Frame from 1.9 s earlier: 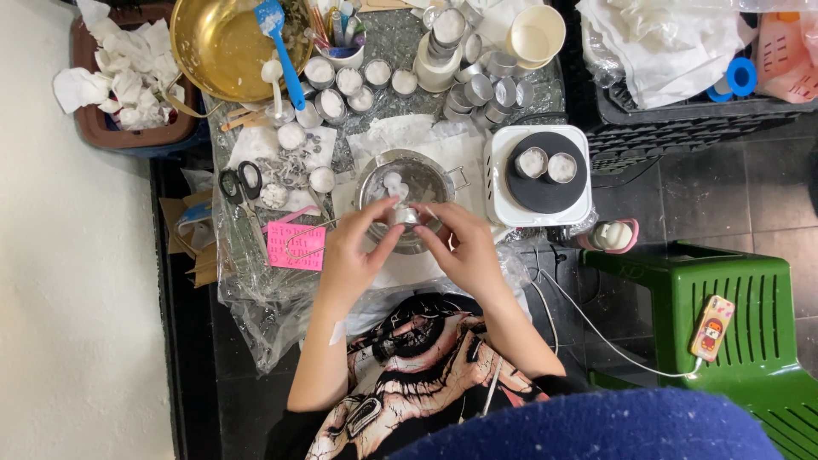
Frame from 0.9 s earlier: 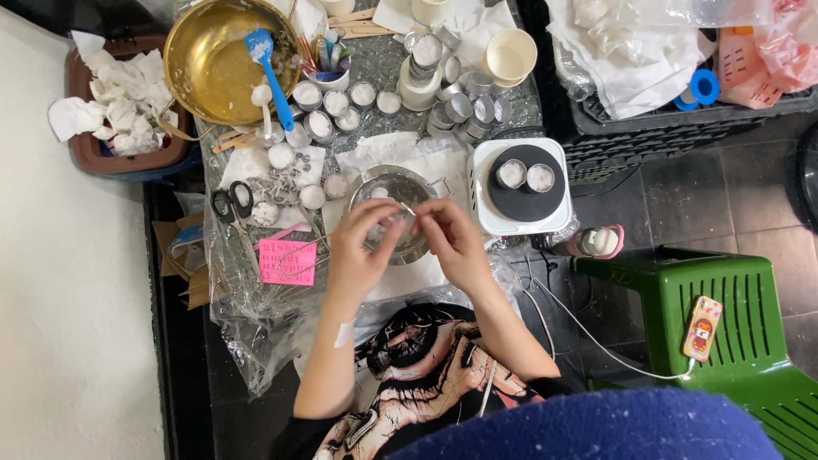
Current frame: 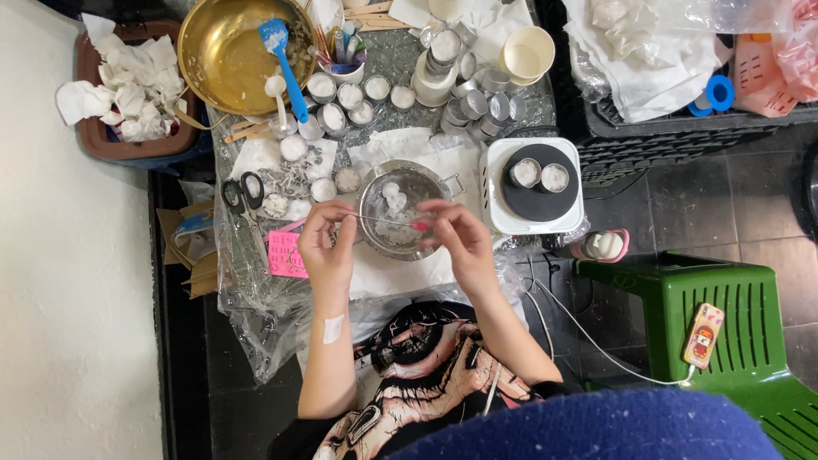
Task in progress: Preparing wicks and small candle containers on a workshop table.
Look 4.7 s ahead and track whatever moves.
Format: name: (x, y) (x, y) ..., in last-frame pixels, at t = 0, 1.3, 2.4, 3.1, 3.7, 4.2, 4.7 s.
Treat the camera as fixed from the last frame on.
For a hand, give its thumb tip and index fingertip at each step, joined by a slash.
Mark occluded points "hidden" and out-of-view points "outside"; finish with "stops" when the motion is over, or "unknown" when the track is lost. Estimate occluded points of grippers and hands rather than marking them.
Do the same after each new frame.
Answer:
thin metal rod: (381, 220) (573, 183) (574, 178) (582, 183) (583, 182) (582, 183) (575, 184)
left hand: (353, 219)/(349, 220) (413, 224)/(389, 183) (420, 223)/(388, 179) (417, 223)/(394, 175) stops
right hand: (439, 225)/(432, 223) (607, 188)/(607, 183) (610, 190)/(610, 183) (619, 188)/(617, 185) (623, 188)/(621, 184) (619, 189)/(619, 184) (618, 191)/(616, 187)

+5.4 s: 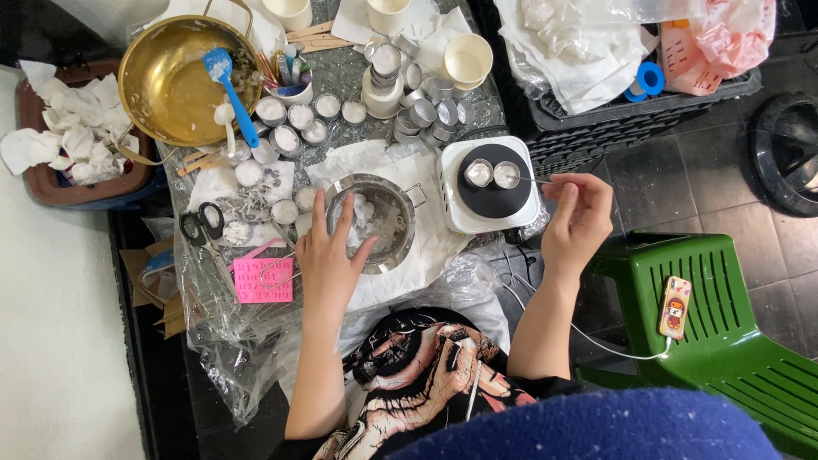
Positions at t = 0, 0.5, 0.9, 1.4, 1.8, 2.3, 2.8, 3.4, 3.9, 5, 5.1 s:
thin metal rod: (532, 180) (508, 177) (507, 177) (510, 184) (531, 176) (535, 180) (533, 179) (426, 216) (338, 246) hidden hidden
left hand: (375, 239)/(350, 196) (375, 241)/(349, 196) (375, 240)/(349, 195) (375, 239)/(350, 196) (375, 240)/(349, 196) (374, 240)/(347, 196) (374, 238)/(347, 195) (372, 246)/(349, 212) (334, 244)/(351, 245) (325, 251)/(304, 242) (322, 253)/(304, 242)
right hand: (569, 182)/(569, 177) (541, 181)/(541, 175) (541, 183)/(542, 176) (533, 186)/(531, 178) (565, 180)/(562, 175) (568, 181)/(565, 175) (563, 180)/(561, 174) (430, 236)/(429, 233) (345, 277)/(348, 267) (380, 246)/(380, 241) (404, 231)/(400, 225)

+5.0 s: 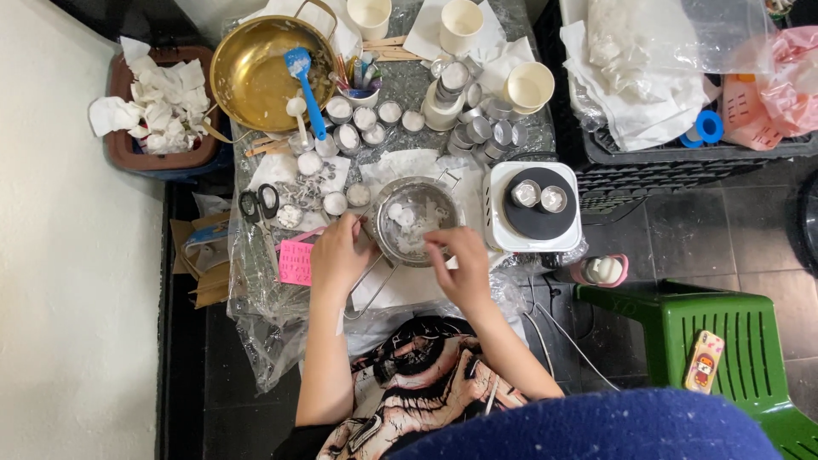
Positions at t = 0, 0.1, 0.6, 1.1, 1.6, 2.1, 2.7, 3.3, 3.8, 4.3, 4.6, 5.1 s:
thin metal rod: hidden hidden (293, 249) (345, 230) (392, 212) (385, 217) (381, 217) (365, 225) (365, 220) (368, 220) (359, 220) (374, 221)
metal tweezers: (364, 233) (364, 233) (343, 241) (519, 224) (557, 206) (556, 205) (562, 206) (483, 218) (444, 223) (437, 209) (438, 205) (450, 192)
small metal tealight tin: (525, 193) (525, 193) (525, 193) (525, 193) (534, 193) (534, 192) (537, 193) (464, 210) (429, 230) (424, 215) (422, 212) (432, 200)
left hand: (370, 243)/(353, 231) (366, 245)/(353, 231) (328, 246)/(305, 262) (416, 251)/(394, 222) (411, 249)/(395, 222) (403, 244)/(388, 223) (402, 242)/(384, 222) (389, 237)/(381, 220) (382, 237)/(369, 245) (384, 240)/(370, 244) (379, 236)/(364, 242) (409, 267)/(376, 243)
right hand: (429, 244)/(429, 239) (453, 234)/(451, 228) (430, 251)/(430, 241) (517, 224)/(517, 207) (561, 210)/(562, 201) (558, 207)/(559, 201) (559, 207)/(559, 203) (493, 218)/(492, 212) (452, 221)/(451, 217) (448, 206)/(445, 211) (451, 202)/(449, 208) (464, 190)/(461, 197)

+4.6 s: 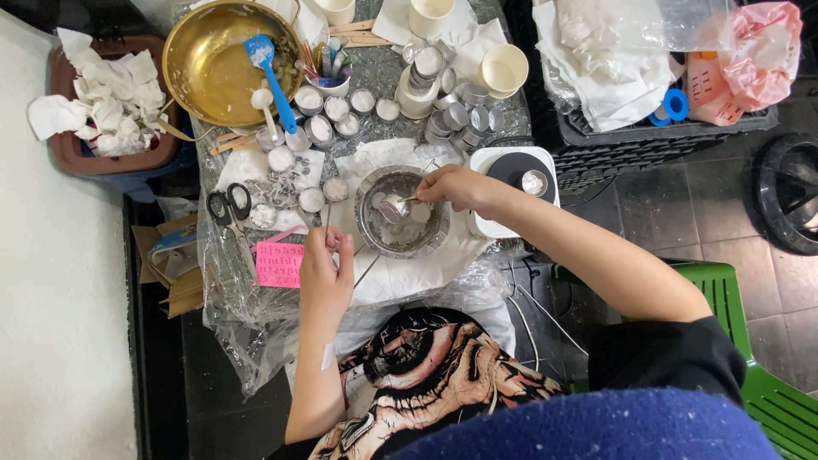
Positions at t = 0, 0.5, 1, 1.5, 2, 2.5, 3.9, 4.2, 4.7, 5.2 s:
thin metal rod: (327, 221) (343, 222) (342, 222) (341, 221) (344, 220) (346, 222) (350, 220) (346, 220) (343, 219) (325, 217)
metal tweezers: (409, 199) (420, 186) (435, 192) (487, 178) (546, 162) (543, 191) (426, 215) (418, 209) (420, 197) (425, 187)
small metal tealight tin: (394, 207) (402, 195) (418, 199) hidden hidden hidden hidden hidden hidden hidden
small metal tealight tin: (534, 183) (534, 183) (534, 183) (534, 183) (534, 183) (532, 183) (414, 219) (405, 214) (404, 203) (408, 196)
left hand: (349, 237)/(334, 244) (384, 267)/(347, 244) (378, 262)/(345, 245) (378, 261)/(346, 246) (379, 259)/(346, 245) (381, 260)/(348, 248) (382, 262)/(350, 247) (382, 261)/(349, 246) (380, 260)/(349, 244) (373, 254)/(333, 242)
right hand: (421, 195)/(420, 202) (434, 183)/(431, 191) (444, 191)/(444, 192) (474, 97)/(480, 91) (537, 161)/(543, 157) (546, 193)/(549, 190) (433, 209)/(431, 206) (430, 207)/(427, 206) (432, 193)/(426, 194) (441, 185)/(432, 190)

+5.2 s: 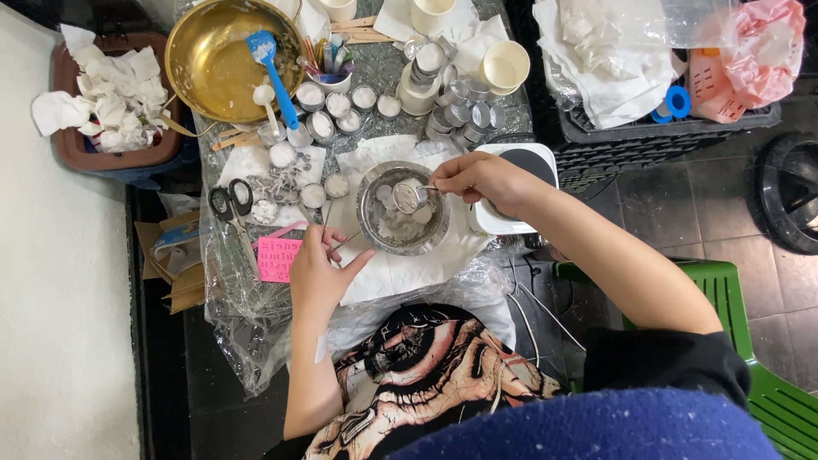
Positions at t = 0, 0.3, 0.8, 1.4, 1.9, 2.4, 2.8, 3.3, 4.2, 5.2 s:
thin metal rod: (326, 216) (305, 217) (305, 219) (306, 218) (340, 217) (344, 219) (342, 218) (312, 226) hidden hidden
metal tweezers: (426, 187) (434, 178) (439, 177) (421, 207) hidden hidden hidden (469, 39) (429, 205) hidden
small metal tealight tin: (409, 195) (415, 187) (419, 186) (411, 214) (467, 75) (470, 78) hidden hidden (465, 66) (465, 66)
small metal tealight tin: (429, 57) (429, 57) (429, 57) (429, 57) (429, 57) (429, 57) (424, 61) (429, 57) (396, 232) (371, 230)
left hand: (374, 253)/(334, 241) (370, 255)/(327, 244) (363, 258)/(319, 245) (364, 255)/(320, 243) (378, 259)/(339, 246) (381, 259)/(342, 244) (381, 259)/(342, 245) (312, 235)/(307, 230) (398, 256)/(371, 209) (360, 244)/(368, 211)
right hand: (441, 185)/(433, 190) (446, 176)/(436, 183) (447, 174)/(437, 179) (434, 212)/(432, 207) (480, 84)/(478, 80) (490, 59)/(499, 66) (426, 85)/(437, 47) (437, 64)/(460, 57) (418, 232)/(415, 224) (608, 64)/(613, 57)

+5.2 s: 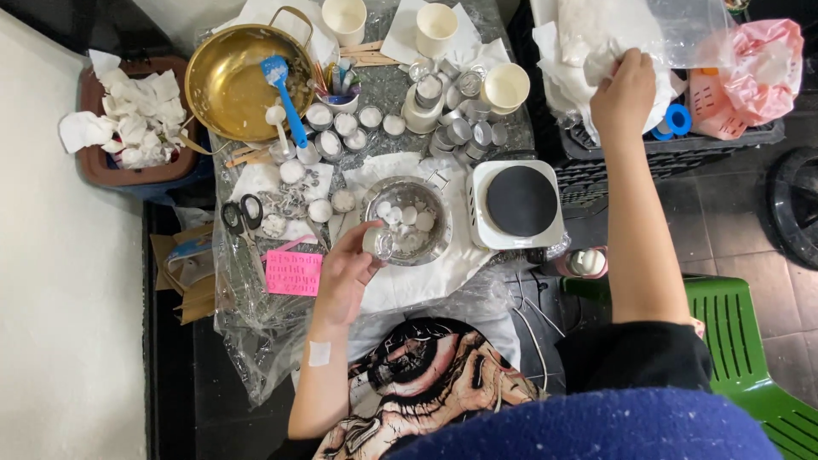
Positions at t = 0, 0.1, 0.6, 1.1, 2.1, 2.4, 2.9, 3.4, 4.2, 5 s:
metal tweezers: hidden hidden (449, 240) (450, 259) (492, 246) (504, 243) (572, 221) (682, 248) (619, 223) (549, 216)
small metal tealight tin: (378, 241) (377, 241) (401, 236) hidden hidden hidden (448, 236) (480, 221) (528, 197) hidden
small metal tealight tin: (428, 88) (428, 88) (428, 88) (428, 88) (428, 88) (428, 88) (428, 88) (428, 88) (426, 95) (441, 210)
white paper tissue: (602, 64) (585, 85) (409, 210) (402, 251) (403, 274) (452, 260) (537, 203) (650, 218) (579, 208) (510, 196)
left hand: (368, 255)/(376, 223) (363, 252)/(376, 223) (405, 250)/(386, 215) (389, 245)/(396, 237) (405, 265)/(396, 229) (433, 277)/(436, 245) (437, 250)/(444, 220) (516, 219)/(515, 193) (430, 111)/(419, 79) (419, 203)/(439, 192)
right hand: (611, 81)/(615, 75) (586, 95)/(588, 81) (420, 264)/(434, 255) (425, 261)/(446, 258) (428, 263)/(443, 262) (445, 252)/(476, 258) (518, 221)/(521, 200) (625, 225)/(642, 208) (569, 223)/(575, 213) (511, 219)/(522, 235)

